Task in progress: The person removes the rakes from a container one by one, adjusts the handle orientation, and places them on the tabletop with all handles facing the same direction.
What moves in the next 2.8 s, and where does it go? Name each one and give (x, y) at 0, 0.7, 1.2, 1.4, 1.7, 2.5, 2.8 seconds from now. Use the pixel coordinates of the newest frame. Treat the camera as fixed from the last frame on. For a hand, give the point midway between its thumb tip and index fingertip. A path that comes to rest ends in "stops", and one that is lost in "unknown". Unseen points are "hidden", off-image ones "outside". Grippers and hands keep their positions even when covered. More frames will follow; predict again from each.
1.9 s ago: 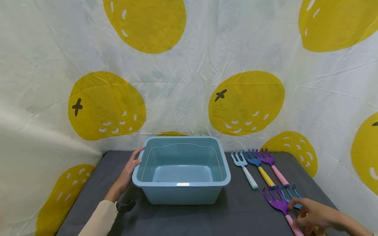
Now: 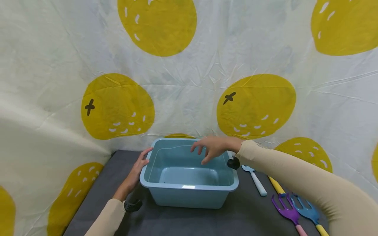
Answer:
light blue toy rake with pale handle: hidden hidden hidden hidden hidden (182, 174) (191, 159)
right hand: (199, 159) (192, 187) (193, 195) (193, 196) (190, 195) (193, 177) (199, 163)

